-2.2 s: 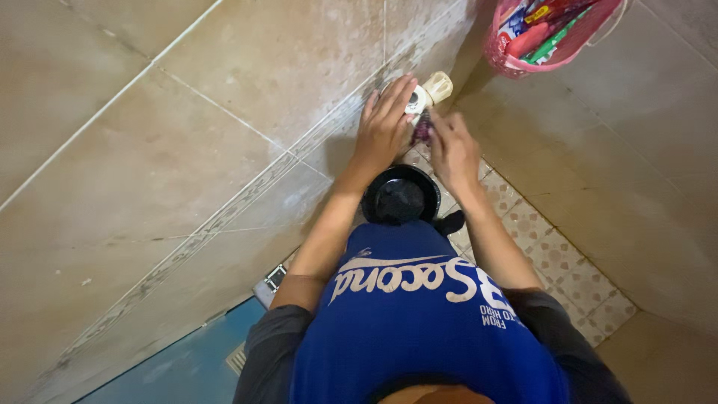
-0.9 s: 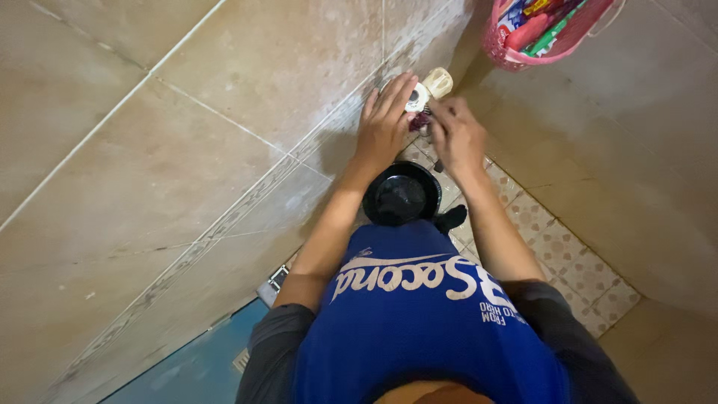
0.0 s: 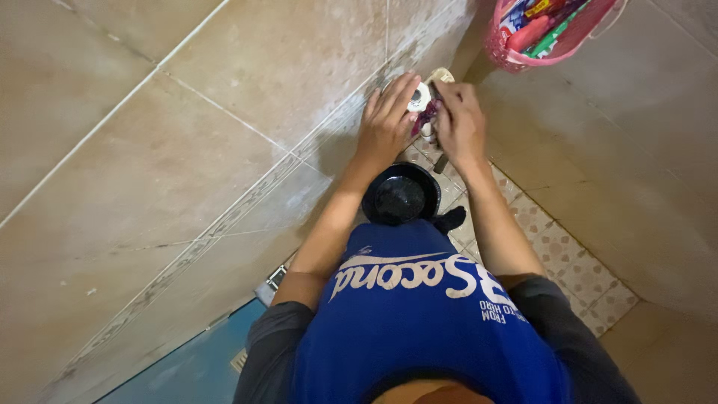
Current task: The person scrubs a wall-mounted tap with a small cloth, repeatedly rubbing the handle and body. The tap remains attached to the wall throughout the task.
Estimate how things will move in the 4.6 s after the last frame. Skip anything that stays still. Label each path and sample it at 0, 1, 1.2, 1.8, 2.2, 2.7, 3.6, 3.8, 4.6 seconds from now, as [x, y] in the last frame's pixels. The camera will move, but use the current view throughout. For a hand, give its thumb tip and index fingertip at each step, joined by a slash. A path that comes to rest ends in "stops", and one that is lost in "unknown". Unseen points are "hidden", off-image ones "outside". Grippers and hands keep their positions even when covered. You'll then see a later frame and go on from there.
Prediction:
small purple patterned cloth: [426, 116] [428, 100] [408, 132] [396, 114] [395, 118] [394, 100] [396, 109] [397, 115] [395, 125]
left hand: [413, 113]/[416, 78] [408, 119]/[404, 84] [401, 146]/[396, 114] [393, 123]/[386, 104] [387, 127]/[384, 107] [391, 113]/[390, 92] [394, 120]/[390, 99] [389, 126]/[391, 103] [397, 123]/[391, 114]
right hand: [438, 107]/[436, 84] [435, 112]/[440, 94] [405, 140]/[406, 120] [414, 117]/[404, 81] [414, 118]/[405, 84] [416, 119]/[406, 86] [416, 118]/[405, 87] [419, 121]/[408, 88] [439, 144]/[435, 124]

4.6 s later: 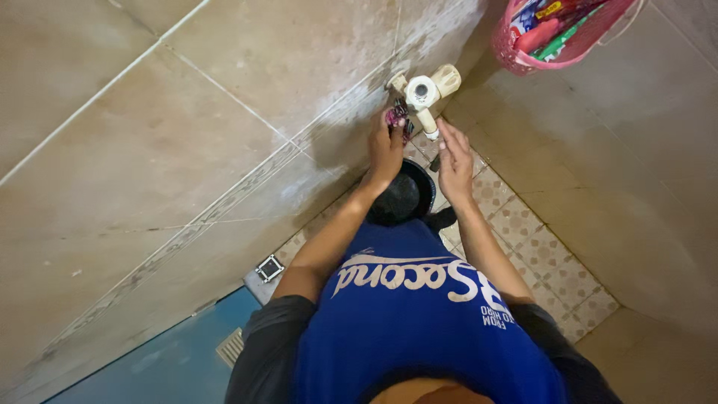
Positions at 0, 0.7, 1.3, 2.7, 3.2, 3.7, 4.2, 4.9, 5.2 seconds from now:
small purple patterned cloth: [398, 120] [395, 114] [397, 118] [396, 105] [410, 142] [440, 123] [433, 116] [442, 128] [437, 114]
left hand: [400, 118]/[395, 109] [395, 118]/[387, 106] [398, 116]/[394, 107] [399, 113]/[392, 98] [413, 143]/[412, 131] [399, 116]/[401, 92] [411, 101]/[424, 71] stops
right hand: [442, 142]/[439, 122] [441, 147]/[438, 120] [439, 148]/[437, 119] [438, 153]/[438, 124] [433, 156]/[440, 126] [440, 128]/[446, 105] [431, 128]/[435, 116] [437, 129]/[439, 111] [432, 115]/[433, 100]

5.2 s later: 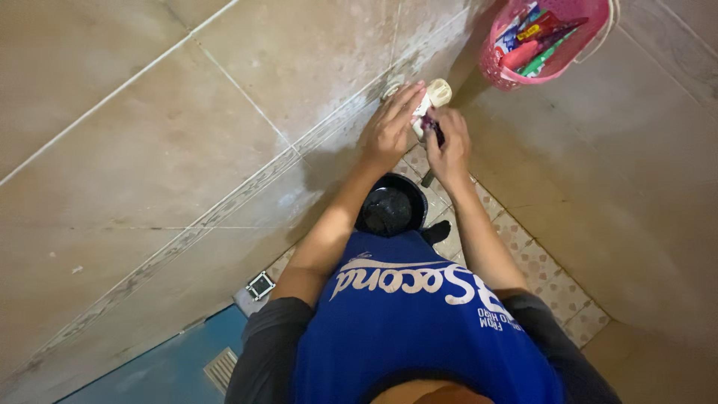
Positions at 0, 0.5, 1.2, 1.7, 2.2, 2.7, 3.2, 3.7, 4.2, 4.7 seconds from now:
small purple patterned cloth: [432, 127] [438, 114] [438, 118] [437, 103] [441, 104] [445, 119] [448, 120] [453, 115] [454, 105] [457, 93]
right hand: [427, 127]/[428, 114] [427, 125]/[429, 110] [436, 122]/[438, 105] [437, 117]/[435, 96] [443, 116]/[440, 91] [445, 123]/[444, 101] [447, 123]/[445, 103] [452, 119]/[447, 102] [456, 114]/[449, 95] [460, 107]/[457, 82]

